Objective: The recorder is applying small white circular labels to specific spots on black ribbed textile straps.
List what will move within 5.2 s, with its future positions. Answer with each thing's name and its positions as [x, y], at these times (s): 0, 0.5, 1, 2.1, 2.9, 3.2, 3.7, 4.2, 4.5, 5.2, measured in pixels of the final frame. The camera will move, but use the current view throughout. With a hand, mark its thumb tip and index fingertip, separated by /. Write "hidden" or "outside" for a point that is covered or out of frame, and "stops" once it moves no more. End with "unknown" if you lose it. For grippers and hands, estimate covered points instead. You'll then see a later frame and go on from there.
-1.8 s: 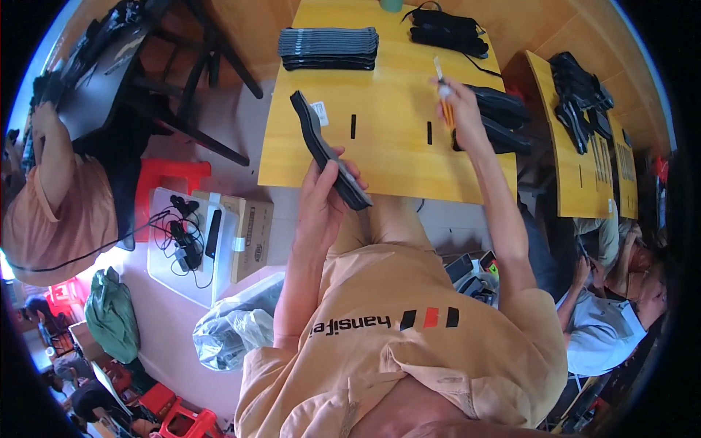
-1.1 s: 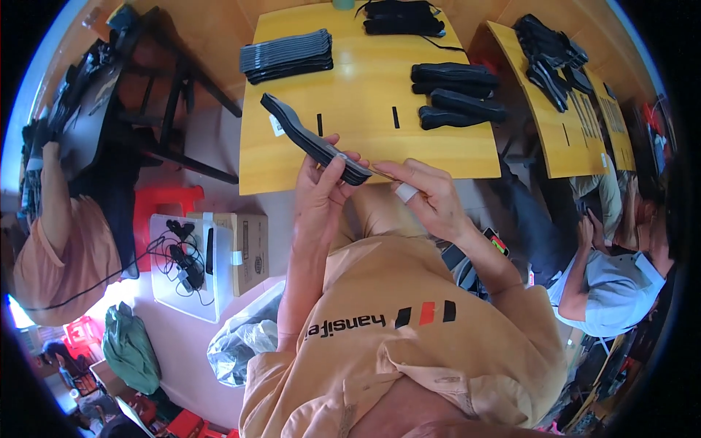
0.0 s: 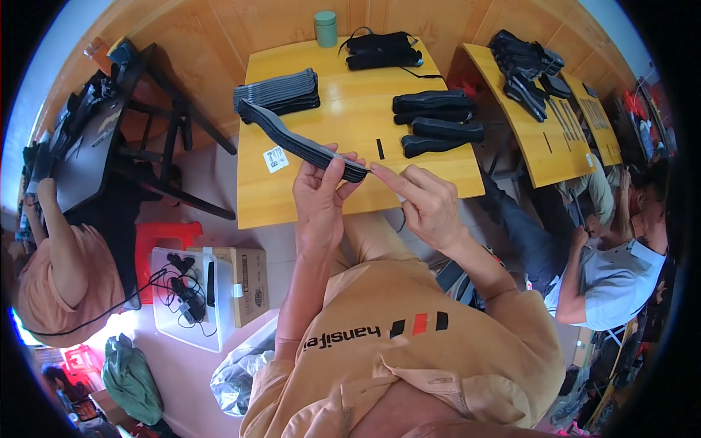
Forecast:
stack of black straps with white logo: [300, 146] [301, 146] [300, 142] [306, 153] [306, 150] [303, 152] [314, 152] [310, 160] [314, 166] [359, 175]
orange-handled screwdriver: [380, 175] [377, 173] hidden hidden hidden [382, 189] [392, 196] [402, 202] [408, 205] hidden
left hand: [336, 158]/[335, 148] [332, 159]/[332, 146] [344, 162]/[337, 148] [368, 177]/[365, 171] [361, 177]/[359, 172] [360, 178]/[357, 171] [365, 185]/[365, 181] [358, 182]/[357, 175] [346, 195]/[350, 189] [367, 220]/[374, 218]
right hand: [407, 191]/[378, 165] [410, 193]/[379, 164] [410, 197]/[377, 166] [409, 206]/[383, 175] [391, 198]/[373, 168] [388, 199]/[370, 175] [401, 209]/[380, 181] [384, 200]/[373, 175] [388, 211]/[378, 195] [381, 225]/[383, 234]

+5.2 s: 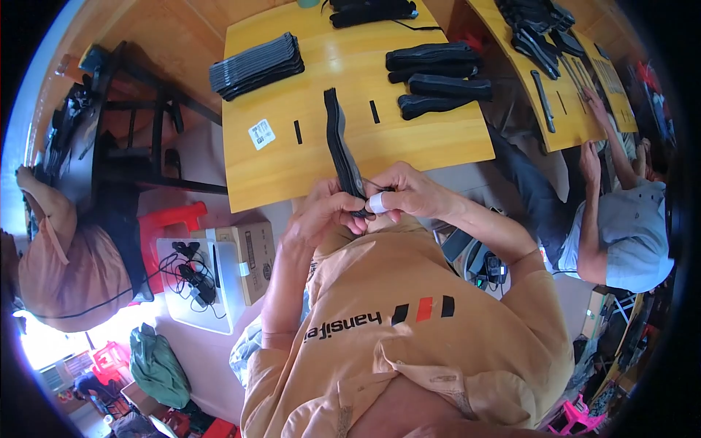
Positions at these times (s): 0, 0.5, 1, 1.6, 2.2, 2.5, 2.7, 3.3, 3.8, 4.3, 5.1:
stack of black straps with white logo: [340, 153] [332, 155] [335, 175] [317, 261] [254, 167] [256, 158] stops
single black strap with white logo: hidden [347, 162] [352, 182] [381, 133] [407, 89] [404, 114] [350, 167] [331, 191] [325, 192] [335, 179] [336, 144]
orange-handled screwdriver: hidden hidden [383, 219] [546, 128] [459, 120] [463, 132] [408, 201] [451, 113] [450, 88] [439, 101] [417, 130]
bundle of black straps: [430, 105] [430, 105] [430, 105] [430, 105] [430, 105] [430, 105] [430, 105] [427, 106] [418, 88] [417, 79] [417, 79]
bundle of black straps: [450, 87] [450, 87] [450, 87] [450, 87] [450, 87] [450, 87] [450, 87] [450, 86] [439, 69] stops
bundle of black straps: [432, 59] [432, 59] [432, 59] [432, 59] [432, 59] [432, 59] [432, 59] [432, 59] [426, 45] [423, 40] [423, 40]
left hand: [359, 199]/[368, 195] [345, 203]/[359, 204] [334, 216]/[349, 235] [291, 299]/[295, 312] [266, 188]/[292, 204] [261, 204]/[281, 221] [304, 185]/[310, 165] [343, 193]/[341, 194] [334, 195]/[333, 196] [340, 181]/[341, 175] [293, 156]/[295, 159]
right hand: [374, 204]/[378, 214] [370, 203]/[381, 214] [372, 195]/[386, 213] [576, 89]/[575, 110] [453, 120]/[453, 111] [449, 130]/[447, 119] [399, 189]/[393, 179] [447, 119]/[449, 91] [444, 92]/[444, 62] [403, 126]/[396, 120] [399, 128]/[396, 128]

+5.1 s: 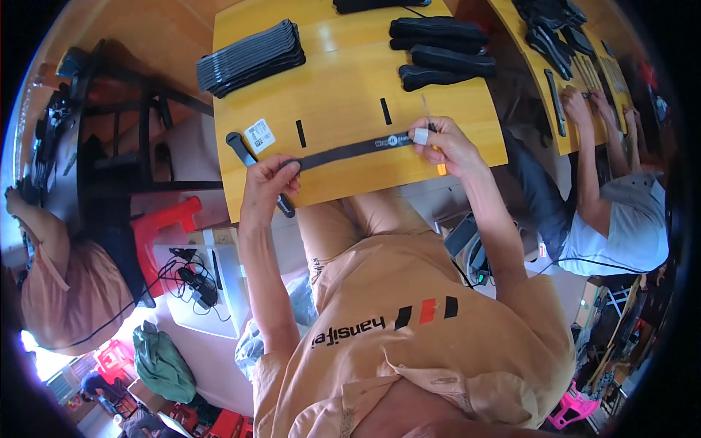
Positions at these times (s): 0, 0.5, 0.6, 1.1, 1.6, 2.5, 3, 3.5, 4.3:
single black strap with white logo: [345, 151] [324, 130] [320, 136] [342, 144] [344, 145] [339, 109] stops
orange-handled screwdriver: [433, 137] [447, 130] [451, 130] [427, 144] [432, 139] [404, 96] stops
left hand: [297, 164]/[299, 167] [276, 155]/[279, 157] [278, 155]/[280, 156] [283, 162]/[288, 162] [288, 157]/[290, 157] [293, 118]/[292, 122] stops
right hand: [414, 134]/[410, 133] [431, 113]/[421, 112] [431, 117]/[422, 115] [422, 119]/[410, 131] [414, 129]/[411, 133] [390, 99]/[393, 102] stops

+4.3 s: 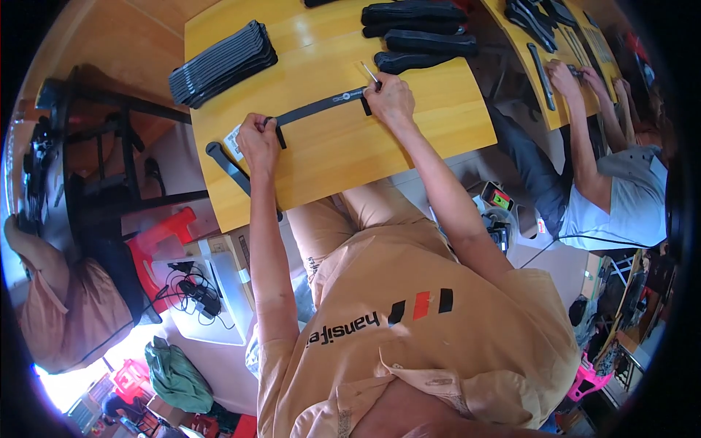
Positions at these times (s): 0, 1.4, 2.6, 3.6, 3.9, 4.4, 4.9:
stack of black straps with white logo: [239, 177] [239, 177] [235, 196] [228, 215] [223, 218] [219, 223] [224, 230]
orange-handled screwdriver: [378, 84] hidden [333, 192] [331, 210] [330, 217] hidden hidden
left hand: [272, 121]/[266, 124] [307, 140]/[283, 111] [248, 188]/[250, 186] [268, 219]/[264, 193] [273, 218]/[262, 193] [282, 211]/[264, 193] [299, 204]/[277, 191]
right hand: [372, 85]/[375, 86] [354, 119]/[356, 94] [316, 198]/[302, 178] [356, 218]/[316, 204] [363, 218]/[315, 205] [359, 211]/[316, 200] [358, 207]/[316, 187]

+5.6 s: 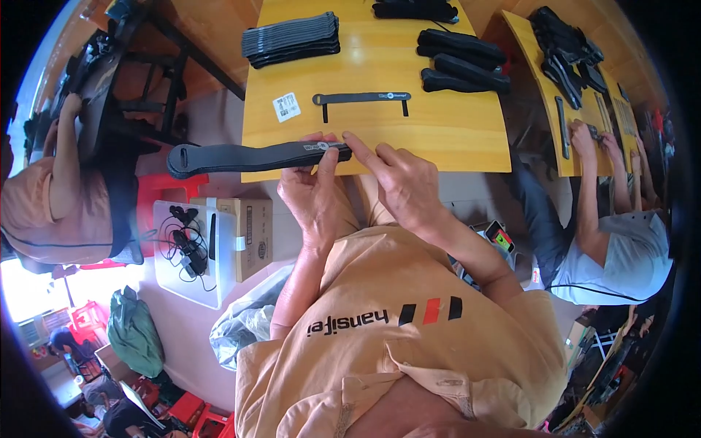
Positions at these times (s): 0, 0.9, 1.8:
stack of black straps with white logo: [260, 158] [259, 151] [264, 135]
left hand: [333, 149]/[321, 137] [336, 146]/[335, 142] [336, 145]/[335, 144]
right hand: [387, 166]/[353, 136] [373, 164]/[348, 135] [368, 167]/[346, 139]

